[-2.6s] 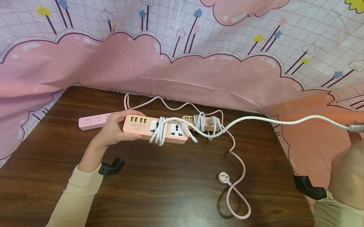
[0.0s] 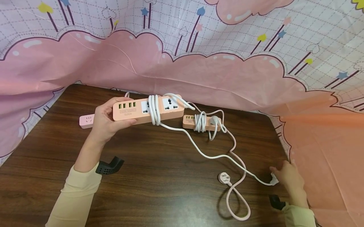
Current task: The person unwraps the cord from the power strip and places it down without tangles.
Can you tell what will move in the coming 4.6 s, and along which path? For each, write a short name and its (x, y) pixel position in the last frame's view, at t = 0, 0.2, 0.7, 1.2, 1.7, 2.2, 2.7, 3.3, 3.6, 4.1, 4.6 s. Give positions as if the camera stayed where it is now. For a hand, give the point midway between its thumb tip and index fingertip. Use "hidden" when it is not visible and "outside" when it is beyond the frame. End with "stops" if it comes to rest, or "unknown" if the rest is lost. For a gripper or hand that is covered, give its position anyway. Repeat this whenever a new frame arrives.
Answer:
peach power strip with white cord: (149, 109) (150, 110) (154, 112) (159, 119) (160, 117) (153, 111) (156, 120) (133, 103) (127, 99) (127, 100) (134, 103)
left hand: (137, 112) (138, 112) (143, 114) (146, 119) (147, 118) (142, 114) (145, 120) (123, 105) (117, 103) (117, 103) (124, 106)
right hand: (274, 164) (261, 150) (190, 137) (205, 119) (226, 131) (209, 146) (250, 110) (262, 147) (259, 152) (248, 161) (237, 155)

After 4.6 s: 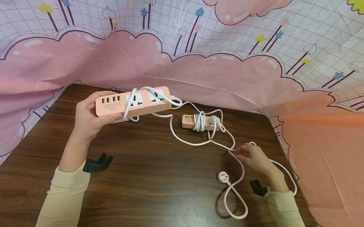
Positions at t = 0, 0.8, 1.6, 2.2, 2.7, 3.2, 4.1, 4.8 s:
peach power strip with white cord: (134, 103) (149, 114) (153, 119) (111, 113) (76, 134) (72, 143) (74, 153) (77, 154)
left hand: (124, 106) (137, 116) (140, 120) (101, 114) (69, 137) (65, 145) (67, 155) (81, 138)
right hand: (236, 154) (175, 127) (216, 120) (225, 136) (247, 152) (252, 162) (242, 172) (240, 178)

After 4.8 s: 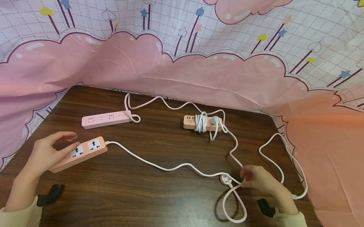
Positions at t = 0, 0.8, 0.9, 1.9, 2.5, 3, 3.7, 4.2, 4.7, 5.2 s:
left hand: (82, 139) (117, 128) (119, 128) (147, 128) (166, 126) (180, 122) (189, 119) (193, 120) (195, 124) (193, 124)
right hand: (242, 180) (232, 141) (232, 140) (224, 126) (220, 121) (217, 116) (215, 116) (215, 116) (216, 119) (218, 117)

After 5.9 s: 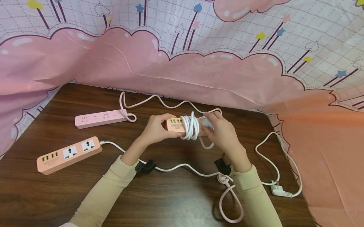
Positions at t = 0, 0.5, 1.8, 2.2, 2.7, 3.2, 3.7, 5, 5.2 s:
peach power strip with white cord: (191, 127) (188, 134) (191, 138) (190, 137) (189, 138) (189, 137) (180, 125) (164, 109) (167, 110)
left hand: (182, 128) (180, 135) (181, 139) (181, 137) (180, 138) (179, 137) (170, 128) (155, 113) (156, 114)
right hand: (205, 121) (203, 132) (205, 138) (206, 135) (206, 136) (207, 134) (210, 135) (250, 150) (242, 151)

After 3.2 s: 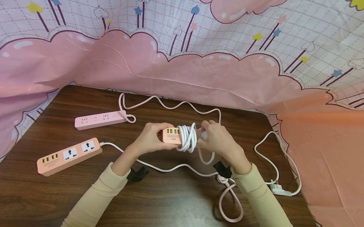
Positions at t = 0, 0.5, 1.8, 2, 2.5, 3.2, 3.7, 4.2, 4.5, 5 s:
peach power strip with white cord: (188, 137) (179, 125) (163, 110) (166, 110) (170, 114) (177, 119) (181, 125) (177, 121) (176, 119) (179, 128)
left hand: (178, 137) (169, 128) (154, 113) (155, 115) (158, 117) (166, 121) (167, 125) (165, 124) (164, 122) (166, 128)
right hand: (205, 134) (209, 135) (248, 149) (240, 151) (234, 151) (216, 137) (204, 126) (229, 133) (221, 145) (246, 110)

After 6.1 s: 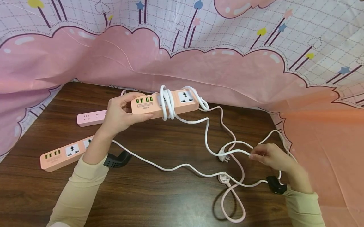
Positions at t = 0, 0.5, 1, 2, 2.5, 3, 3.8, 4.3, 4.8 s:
peach power strip with white cord: (165, 104) (166, 104) (168, 106) (172, 115) (167, 106) (169, 115) (154, 98) (154, 99) (162, 104)
left hand: (152, 108) (152, 108) (153, 109) (158, 116) (153, 110) (154, 116) (141, 102) (139, 103) (146, 107)
right hand: (251, 157) (254, 168) (249, 165) (228, 118) (227, 150) (255, 114) (258, 161) (247, 165) (233, 151)

